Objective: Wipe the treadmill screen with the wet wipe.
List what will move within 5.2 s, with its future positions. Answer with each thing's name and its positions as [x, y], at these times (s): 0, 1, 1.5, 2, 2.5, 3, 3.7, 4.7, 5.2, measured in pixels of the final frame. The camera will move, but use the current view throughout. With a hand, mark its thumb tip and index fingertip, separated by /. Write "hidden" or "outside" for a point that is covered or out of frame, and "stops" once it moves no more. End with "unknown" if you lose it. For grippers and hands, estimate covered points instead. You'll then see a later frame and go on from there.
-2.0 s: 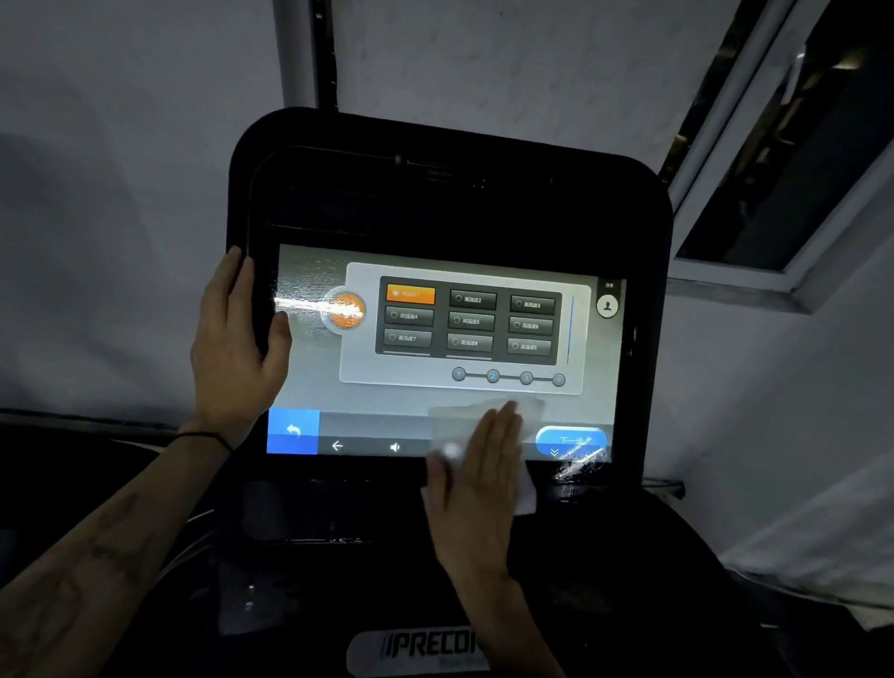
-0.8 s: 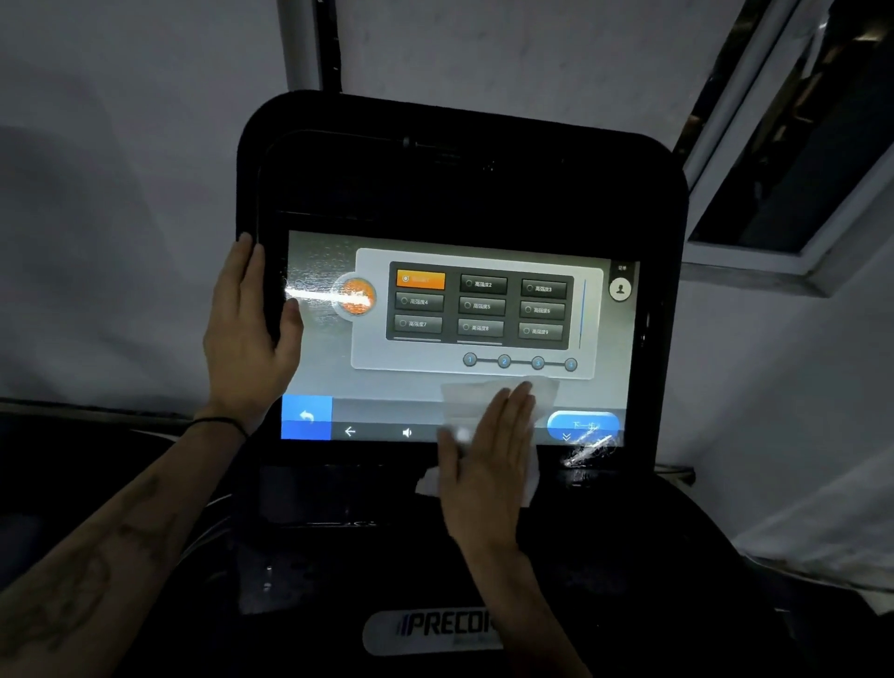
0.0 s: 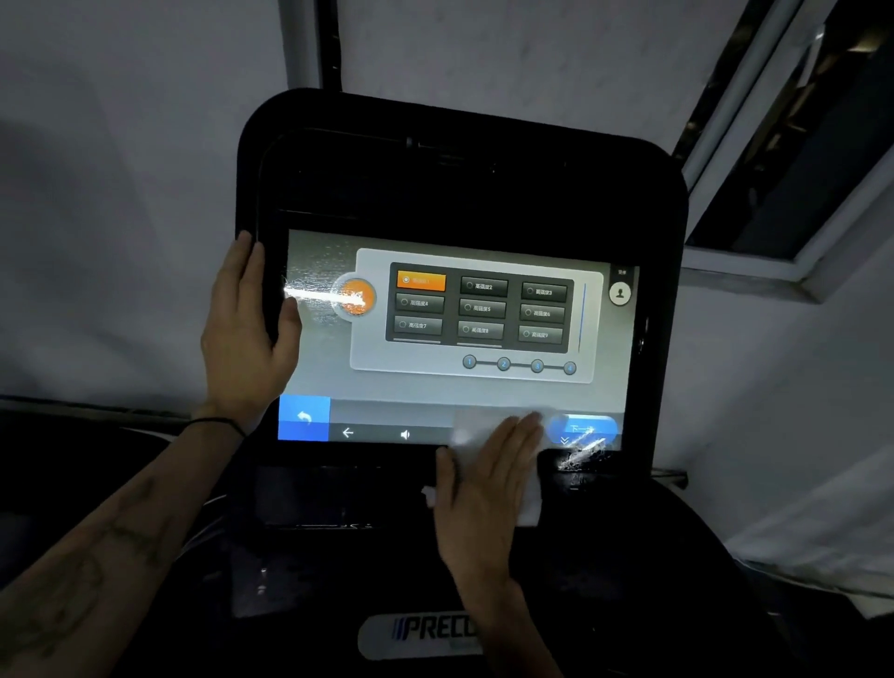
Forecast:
white wet wipe: [496, 466] [467, 460] [426, 464] [464, 437] [444, 461] [443, 405] [428, 398] [420, 410] [451, 356]
right hand: [446, 447]/[514, 423] [425, 452]/[486, 418] [377, 468]/[434, 422] [425, 427]/[483, 395] [398, 460]/[454, 419] [402, 392]/[459, 356] [384, 392]/[439, 348] [374, 413]/[429, 368] [409, 349]/[467, 308]

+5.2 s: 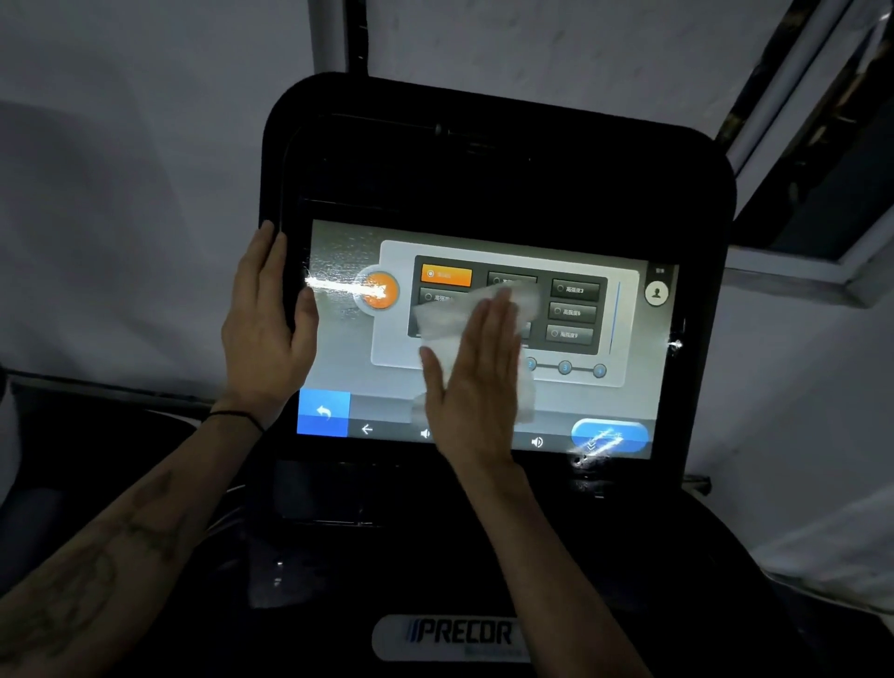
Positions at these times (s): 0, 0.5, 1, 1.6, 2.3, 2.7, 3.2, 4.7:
white wet wipe: [475, 355] [480, 391] [448, 370] [496, 363] [503, 332] [495, 342] [467, 319] [472, 294]
right hand: [431, 346]/[493, 305] [434, 375]/[501, 343] [397, 360]/[463, 321] [447, 342]/[515, 316] [462, 310]/[532, 289] [448, 320]/[519, 298] [416, 305]/[476, 267] [432, 272]/[498, 245]

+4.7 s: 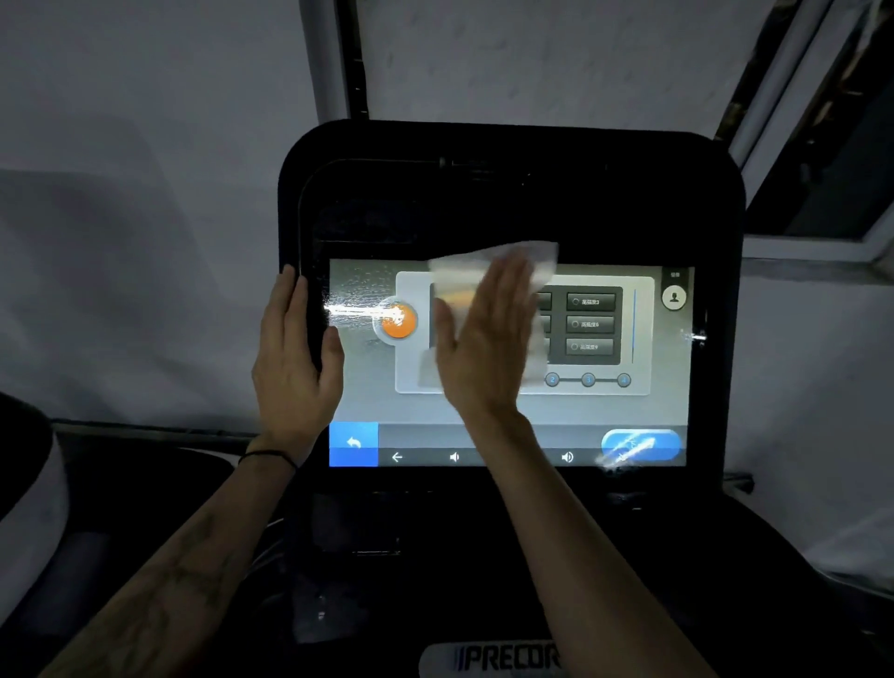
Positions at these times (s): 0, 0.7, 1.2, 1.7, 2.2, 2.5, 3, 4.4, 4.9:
white wet wipe: [489, 316] [437, 305] [443, 346] [427, 319] [456, 339] [439, 340] [445, 406] [444, 443] [407, 472]
right hand: [447, 298]/[510, 266] [395, 300]/[449, 256] [393, 350]/[446, 300] [375, 327]/[427, 270] [411, 341]/[469, 297] [395, 342]/[452, 295] [396, 410]/[449, 358] [402, 450]/[455, 399] [354, 487]/[407, 426]

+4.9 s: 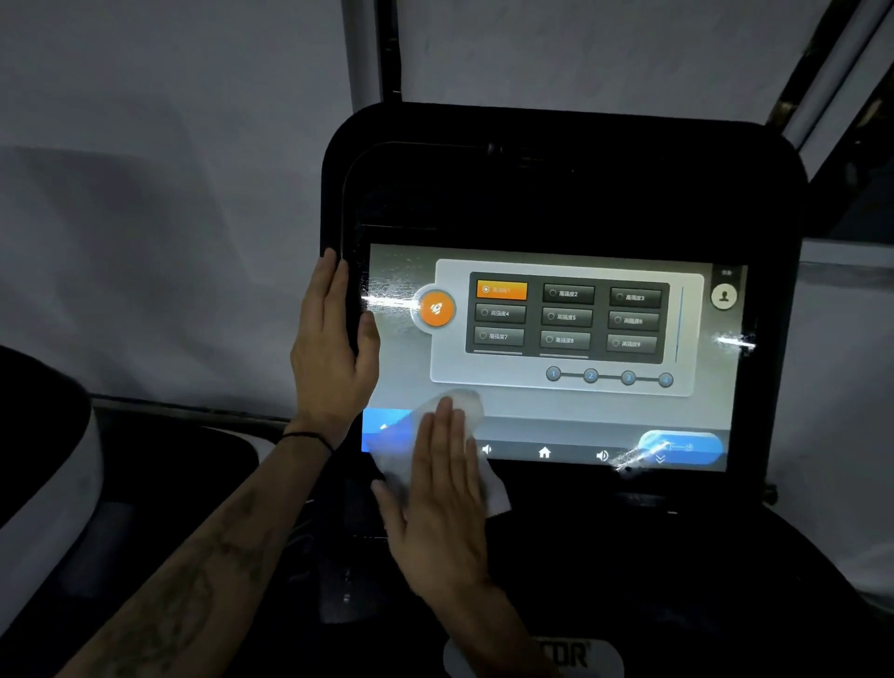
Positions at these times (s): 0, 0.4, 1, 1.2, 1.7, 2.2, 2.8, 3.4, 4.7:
white wet wipe: [439, 461] [438, 463] [442, 498] [460, 461] [450, 485] [404, 456] [413, 484] [423, 434] [409, 430]
right hand: [385, 473]/[439, 415] [388, 467]/[443, 414] [394, 508]/[446, 449] [420, 461]/[472, 415] [405, 496]/[451, 438] [348, 468]/[384, 406] [385, 495]/[410, 436] [396, 440]/[428, 387] [378, 462]/[391, 384]

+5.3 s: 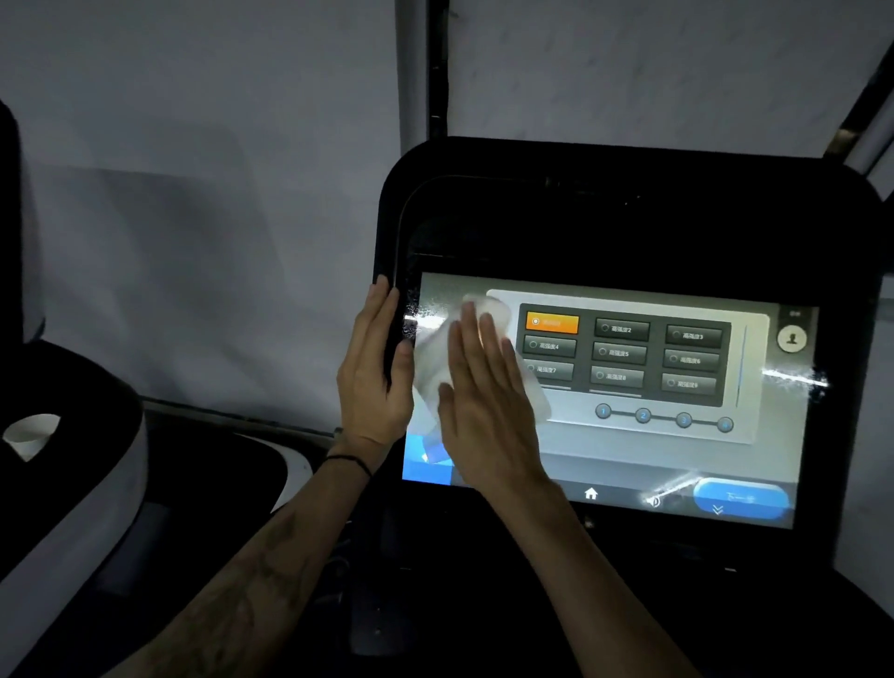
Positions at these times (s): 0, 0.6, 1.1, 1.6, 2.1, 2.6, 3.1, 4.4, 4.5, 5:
white wet wipe: [478, 375] [452, 355] [484, 321] [462, 341] [461, 331] [544, 331] [806, 373] [725, 427] [664, 415] [451, 384]
right hand: [454, 389]/[464, 322] [414, 357]/[410, 300] [471, 322]/[491, 268] [418, 345]/[434, 283] [410, 330]/[428, 268] [494, 322]/[530, 264] [752, 348]/[820, 304] [676, 398]/[740, 367] [614, 389]/[678, 352] [405, 384]/[419, 324]

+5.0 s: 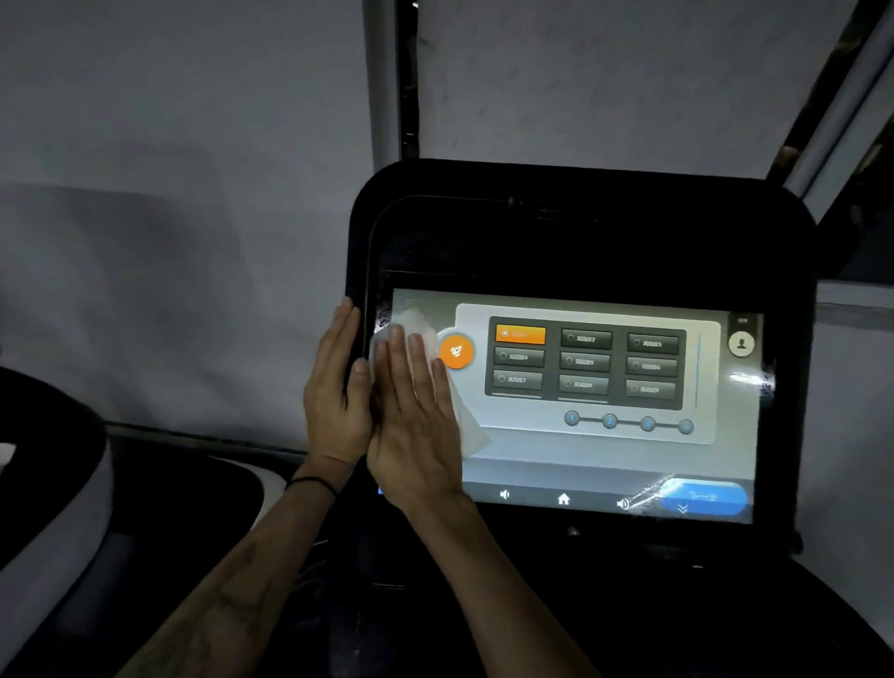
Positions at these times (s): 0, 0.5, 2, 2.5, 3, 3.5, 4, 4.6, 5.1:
white wet wipe: [423, 397] [415, 427] [744, 500] [599, 496] [444, 554] [650, 577] [667, 577] [604, 551] [604, 509]
left hand: [359, 351]/[354, 311] [346, 345]/[353, 310] [462, 429]/[433, 364] [447, 505]/[417, 435] [382, 585]/[357, 509] [428, 604]/[404, 526] [443, 585]/[418, 517] [590, 580]/[587, 556] [554, 529]/[553, 531]
right hand: [378, 399]/[391, 339] [369, 447]/[375, 379] [694, 475]/[744, 436] [554, 488]/[589, 435] [434, 578]/[394, 522] [624, 578]/[634, 518] [704, 542]/[679, 531] [650, 521]/[598, 502] [661, 521]/[657, 510]

